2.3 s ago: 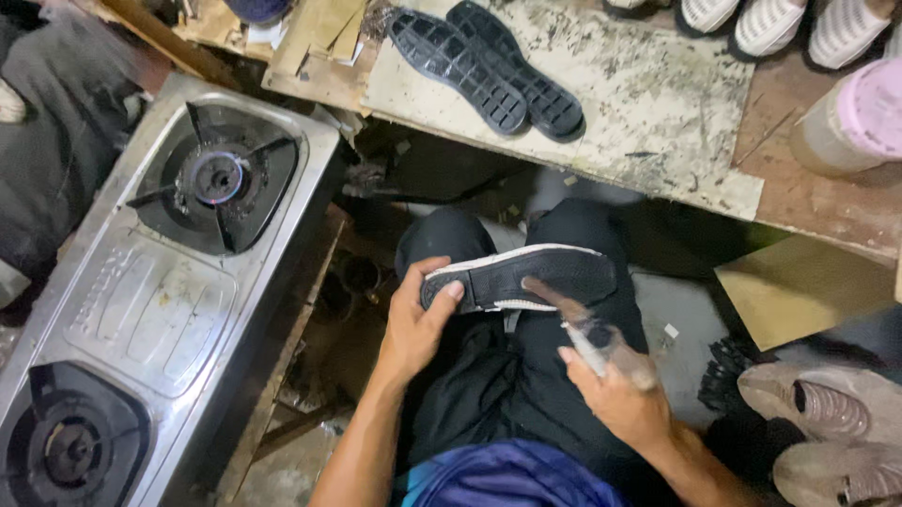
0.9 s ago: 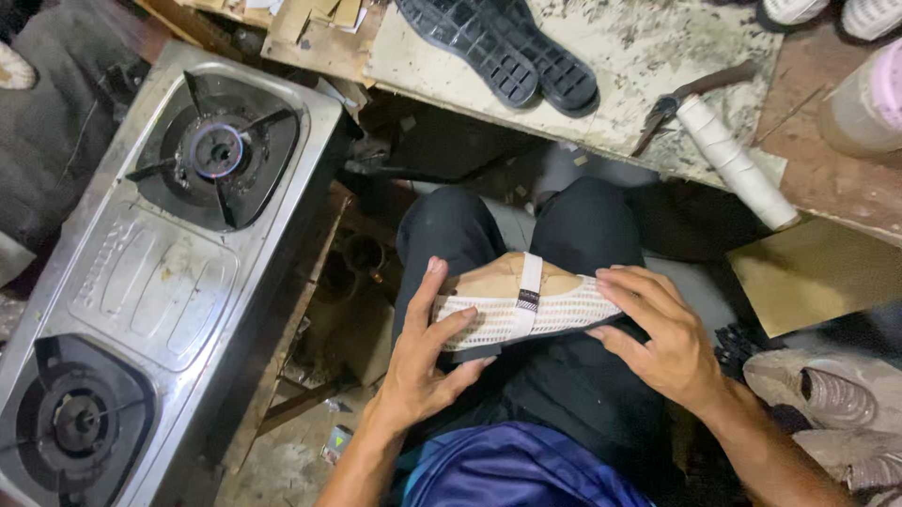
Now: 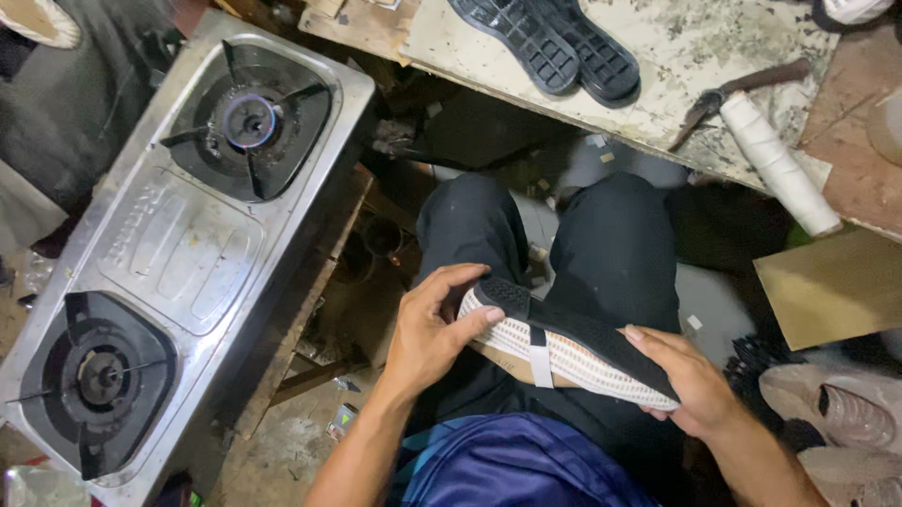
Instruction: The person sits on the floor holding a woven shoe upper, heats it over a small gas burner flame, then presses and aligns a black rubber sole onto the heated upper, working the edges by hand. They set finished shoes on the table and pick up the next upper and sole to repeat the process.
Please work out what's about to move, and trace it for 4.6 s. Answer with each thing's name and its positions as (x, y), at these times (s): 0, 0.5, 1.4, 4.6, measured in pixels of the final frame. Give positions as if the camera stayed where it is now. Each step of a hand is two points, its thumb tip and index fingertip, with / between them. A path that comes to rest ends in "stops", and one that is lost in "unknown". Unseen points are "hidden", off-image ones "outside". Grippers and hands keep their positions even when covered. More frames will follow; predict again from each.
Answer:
white woven shoe with black sole: (567, 345) (570, 356) (546, 300) outside
left hand: (497, 315)/(484, 273) (504, 325)/(485, 272) (535, 337)/(550, 322) outside
right hand: (638, 334)/(608, 344) (633, 339)/(597, 349) (595, 353)/(576, 324) (621, 352)/(625, 341)

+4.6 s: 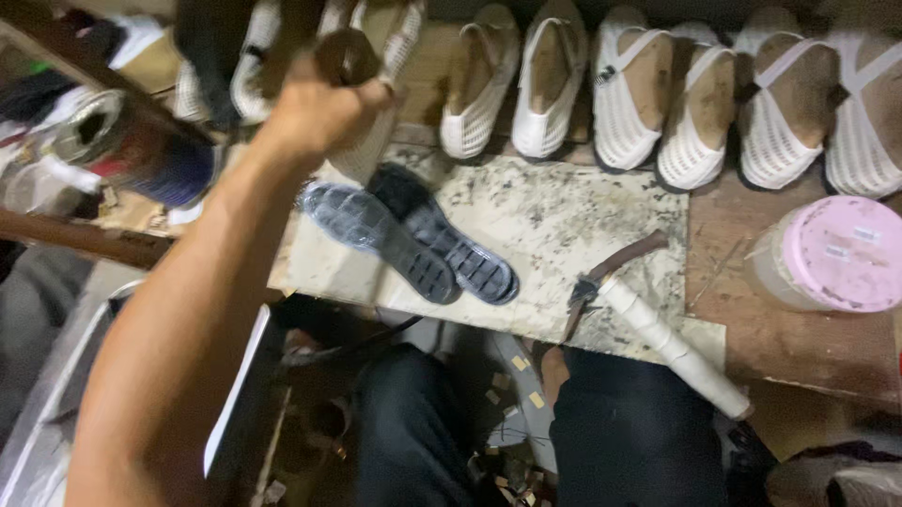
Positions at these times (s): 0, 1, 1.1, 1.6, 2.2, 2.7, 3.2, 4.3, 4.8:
white woven shoe upper on a last: (359, 113) outside outside outside outside outside outside outside outside
black rubber sole: (448, 237) (448, 237) (448, 237) (448, 237) (448, 237) (442, 169) (585, 429) outside outside
black rubber sole: (381, 239) (381, 239) (381, 239) (381, 239) (381, 239) (391, 208) (413, 251) stops
left hand: (396, 95)/(372, 58) outside outside outside (433, 482)/(455, 450) (430, 489)/(450, 449) (439, 471)/(454, 435) outside/(464, 479) outside
right hand: (604, 490)/(605, 474) outside outside outside (449, 312)/(445, 274) (502, 224)/(476, 181) (641, 490)/(648, 442) outside outside

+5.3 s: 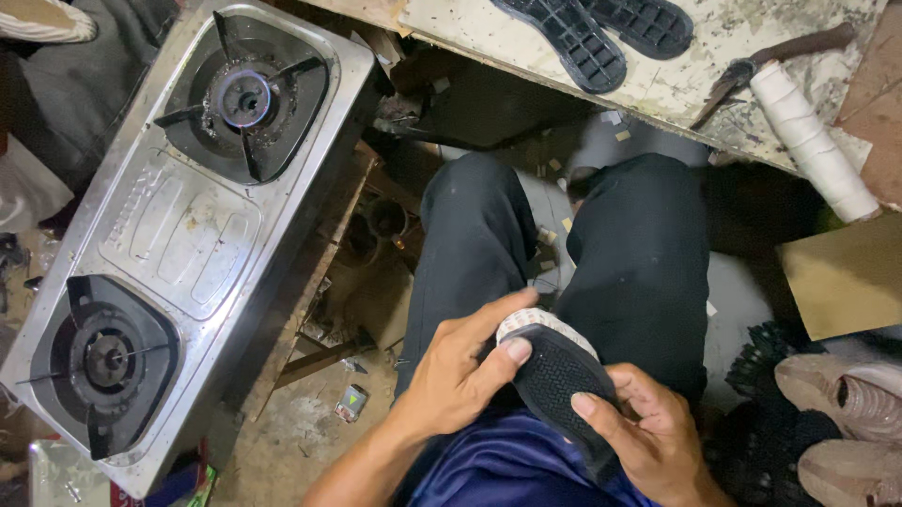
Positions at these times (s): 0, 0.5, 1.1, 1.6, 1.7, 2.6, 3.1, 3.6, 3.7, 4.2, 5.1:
white woven shoe upper on a last: (550, 359) (516, 383) (520, 401) (535, 405) (532, 401) (572, 317) (581, 301) (572, 336) (566, 346) (544, 332) (504, 365)
black rubber sole: (564, 387) (526, 414) (517, 430) (536, 436) (530, 432) (571, 343) (572, 312) (569, 351) (568, 359) (560, 361) (489, 388)
left hand: (520, 349)/(528, 302) (492, 376)/(490, 366) (471, 404)/(473, 381) (509, 419)/(507, 394) (496, 409)/(495, 386) (568, 312)/(559, 285) (583, 286)/(567, 260) (577, 324)/(583, 280) (577, 330)/(577, 290) (552, 347)/(543, 291) (473, 401)/(483, 363)
right hand: (581, 402)/(576, 393) (532, 425)/(534, 411) (557, 451)/(566, 436) (555, 446)/(562, 431) (559, 439)/(564, 420) (594, 337)/(606, 311) (605, 316)/(616, 303) (602, 350)/(616, 325) (592, 356)/(610, 328) (550, 374)/(581, 353) (509, 409)/(530, 399)

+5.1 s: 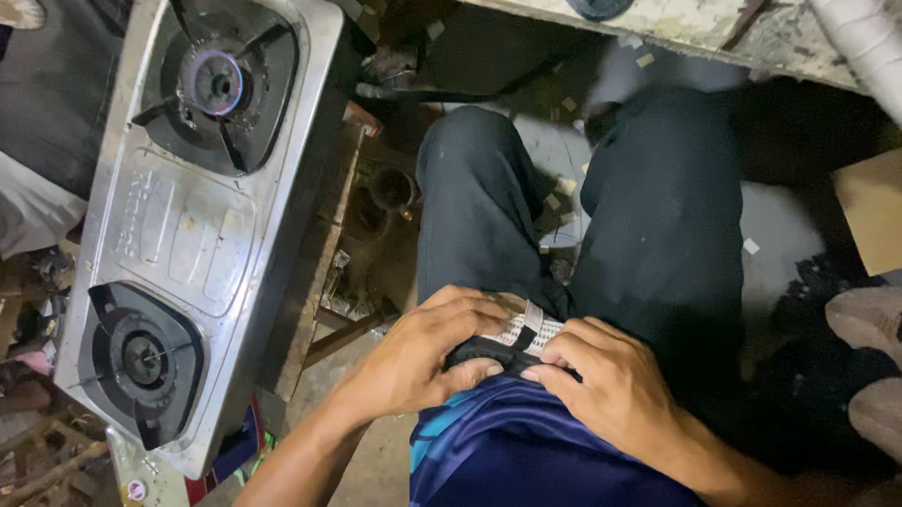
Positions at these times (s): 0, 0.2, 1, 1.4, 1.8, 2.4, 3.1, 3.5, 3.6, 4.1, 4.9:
hammer with white wrapped handle: (867, 42) (867, 42) (867, 42) (867, 42) (867, 42) (867, 42) (867, 42) (867, 42) (867, 42) (867, 42) (706, 409)
white woven shoe upper on a last: (521, 331) (518, 335) (524, 341) (525, 364) (535, 362) (547, 383) (566, 312) (567, 304) (566, 304) (549, 362) (559, 351)
black rubber sole: (505, 359) (504, 367) (517, 380) (528, 394) (570, 377) (574, 400) (527, 316) (540, 337) (542, 340) (556, 362) (600, 367)
left hand: (490, 371)/(496, 332) (495, 379)/(493, 351) (492, 401)/(493, 373) (490, 430)/(508, 357) (539, 403)/(558, 338) (536, 422)/(563, 351) (503, 329)/(518, 200) (536, 288)/(506, 181) (534, 286)/(500, 182) (513, 265)/(537, 231) (580, 234)/(585, 233)
right hand: (531, 374)/(553, 363) (529, 372)/(550, 369) (544, 380)/(572, 371) (563, 404)/(578, 378) (559, 388)/(583, 355) (588, 406)/(591, 368) (608, 382)/(570, 286) (581, 368)/(598, 318) (575, 369)/(588, 322) (779, 132)/(837, 61) (661, 371)/(657, 328)

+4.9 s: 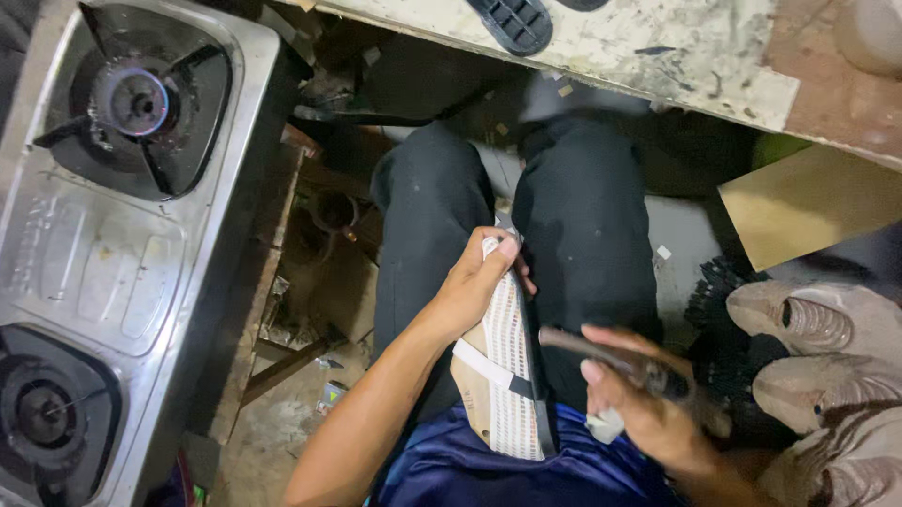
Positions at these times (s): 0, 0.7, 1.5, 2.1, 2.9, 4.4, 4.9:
hammer with white wrapped handle: (627, 394) (631, 354) (617, 300) (704, 412) (701, 441) (620, 345) (613, 308)
white woven shoe upper on a last: (500, 355) (514, 333) (511, 327) (572, 380) (579, 376) (512, 258) (513, 257)
black rubber sole: (537, 366) (547, 341) hidden hidden (588, 424) (551, 257) (547, 260)
left hand: (512, 245)/(517, 245) (558, 261)/(536, 240) (562, 294)/(531, 227) (586, 408)/(593, 342) (607, 506)/(614, 413) (508, 284)/(540, 280) (505, 286)/(546, 292)
right hand: (588, 364)/(583, 326) (599, 325)/(594, 307) (586, 260)/(588, 278) (652, 394)/(643, 356) (656, 384)/(651, 334) (591, 311)/(588, 295) (590, 259)/(579, 254)

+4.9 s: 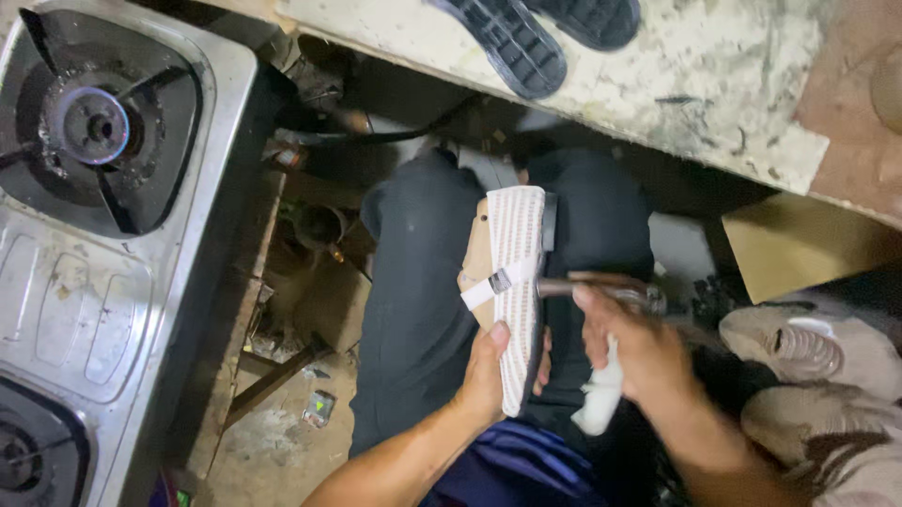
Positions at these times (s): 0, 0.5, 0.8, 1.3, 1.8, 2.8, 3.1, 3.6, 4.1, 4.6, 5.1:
hammer with white wrapped handle: (609, 352) (621, 424) (608, 417) (629, 402) (638, 379) (605, 494) outside (654, 461) (639, 436) (639, 408) (609, 417)
white woven shoe upper on a last: (507, 293) (500, 387) (509, 385) (510, 381) (508, 374) (510, 484) (557, 414) (504, 336) (504, 347) (505, 336) (509, 286)
black rubber sole: (543, 299) (536, 393) (543, 392) (548, 378) (543, 370) (554, 482) (549, 417) (544, 359) (543, 367) (542, 359) (528, 305)
left hand: (498, 328)/(540, 329) (512, 311)/(506, 280) (535, 314)/(519, 295) (534, 307)/(528, 301) (520, 287)/(516, 279) (512, 476)/(511, 454) (419, 409)/(487, 407) (495, 353)/(521, 344) (498, 372)/(515, 356) (501, 365)/(518, 343) (446, 363)/(441, 269)
right hand: (588, 300)/(576, 290) (601, 379)/(578, 355) (579, 386)/(573, 360) (608, 366)/(590, 344) (615, 344)/(586, 314) (546, 506)/(550, 383) outside/(619, 437) (614, 439)/(604, 405) (590, 410)/(579, 398) (584, 389)/(574, 376) (583, 423)/(579, 379)

